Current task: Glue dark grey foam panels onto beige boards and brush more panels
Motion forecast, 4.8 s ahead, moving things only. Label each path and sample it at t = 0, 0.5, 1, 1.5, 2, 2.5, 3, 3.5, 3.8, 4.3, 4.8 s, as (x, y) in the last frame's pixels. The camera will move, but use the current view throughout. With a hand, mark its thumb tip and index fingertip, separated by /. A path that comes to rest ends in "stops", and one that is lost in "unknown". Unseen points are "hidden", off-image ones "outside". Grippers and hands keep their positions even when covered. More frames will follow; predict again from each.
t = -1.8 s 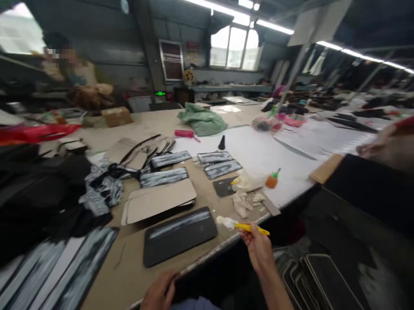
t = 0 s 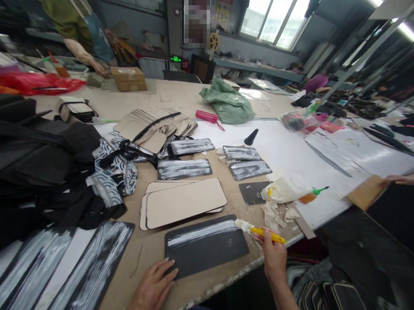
yellow-handled glue brush: (259, 232) (241, 255) (196, 268) (253, 258) (228, 259) (197, 253) (258, 248) (247, 253) (224, 259) (224, 257) (215, 258)
left hand: (171, 281)/(177, 271) (174, 271)/(180, 268) (162, 274)/(172, 268) (169, 277)/(173, 272) (168, 276)/(172, 271) (168, 275)/(172, 274) (167, 275)/(172, 274) (168, 279)/(173, 273) (170, 279)/(174, 271) (169, 274)/(173, 263) (165, 268)/(169, 258)
right hand: (265, 228)/(261, 228) (248, 254)/(243, 250) (202, 265)/(199, 262) (259, 256)/(256, 254) (232, 257)/(230, 252) (198, 251)/(198, 249) (256, 249)/(256, 243) (242, 258)/(238, 246) (227, 263)/(222, 252) (223, 266)/(218, 254) (213, 268)/(209, 256)

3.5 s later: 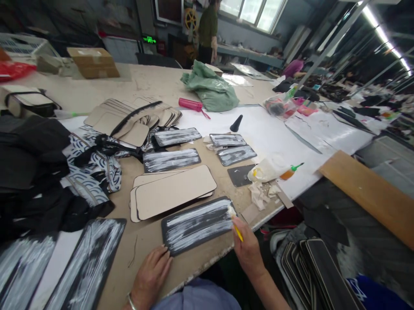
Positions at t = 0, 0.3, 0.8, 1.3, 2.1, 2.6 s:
yellow-handled glue brush: (237, 226) (217, 234) (216, 233) (208, 236) (208, 238) (209, 239)
left hand: (167, 261)/(171, 255) (169, 261)/(172, 254) (167, 258)/(170, 247) (162, 253)/(165, 244) (165, 254)/(171, 242) (171, 253)/(173, 248)
right hand: (233, 232)/(229, 222) (220, 238)/(215, 230) (216, 240)/(211, 231) (208, 244)/(203, 234) (207, 247)/(201, 238) (209, 247)/(202, 238)

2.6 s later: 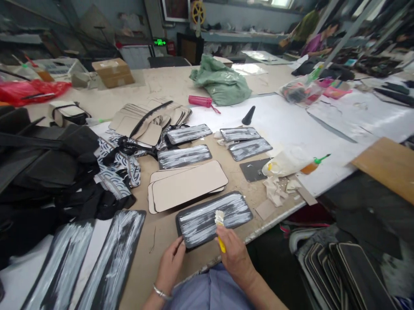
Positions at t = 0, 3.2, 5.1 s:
yellow-handled glue brush: (221, 232) (325, 213) hidden
dark grey foam panel: (215, 220) (229, 119) (229, 119)
left hand: (185, 243)/(187, 238) (210, 195)/(201, 207) unknown
right hand: (220, 239)/(213, 231) (332, 212)/(321, 211) unknown

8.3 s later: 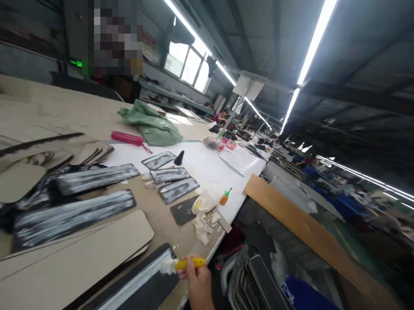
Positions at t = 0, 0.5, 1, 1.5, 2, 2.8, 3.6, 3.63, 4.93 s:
yellow-handled glue brush: (183, 264) outside outside (184, 275) outside (151, 305) (179, 274) (184, 270) (169, 262)
right hand: (188, 258)/(181, 262) outside outside/(155, 309) (182, 274)/(183, 272) outside (156, 300)/(156, 294) (177, 274)/(178, 272) (184, 269)/(185, 267) (171, 257)/(169, 258)

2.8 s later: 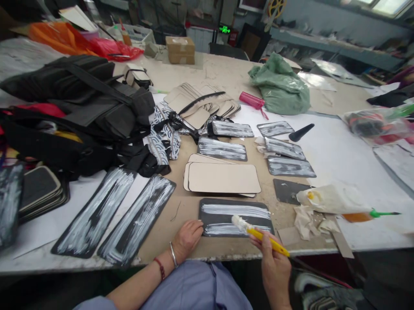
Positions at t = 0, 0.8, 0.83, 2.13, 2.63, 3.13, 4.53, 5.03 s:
yellow-handled glue brush: (257, 235) (280, 237) (285, 239) (273, 221) (273, 232) (248, 234) hidden hidden
dark grey foam panel: (235, 218) (235, 218) (235, 218) (235, 218) (233, 220) (231, 222) (240, 122) (185, 106)
left hand: (199, 231)/(204, 232) (200, 231)/(204, 234) (200, 232)/(204, 234) (196, 241)/(201, 242) (202, 227)/(197, 228) (203, 230)/(199, 231) (218, 128)/(212, 127) (182, 111)/(182, 112)
right hand: (265, 237)/(260, 232) (282, 237)/(276, 235) (289, 239)/(283, 237) (278, 219)/(271, 218) (280, 231)/(273, 228) (255, 233)/(250, 230) unknown

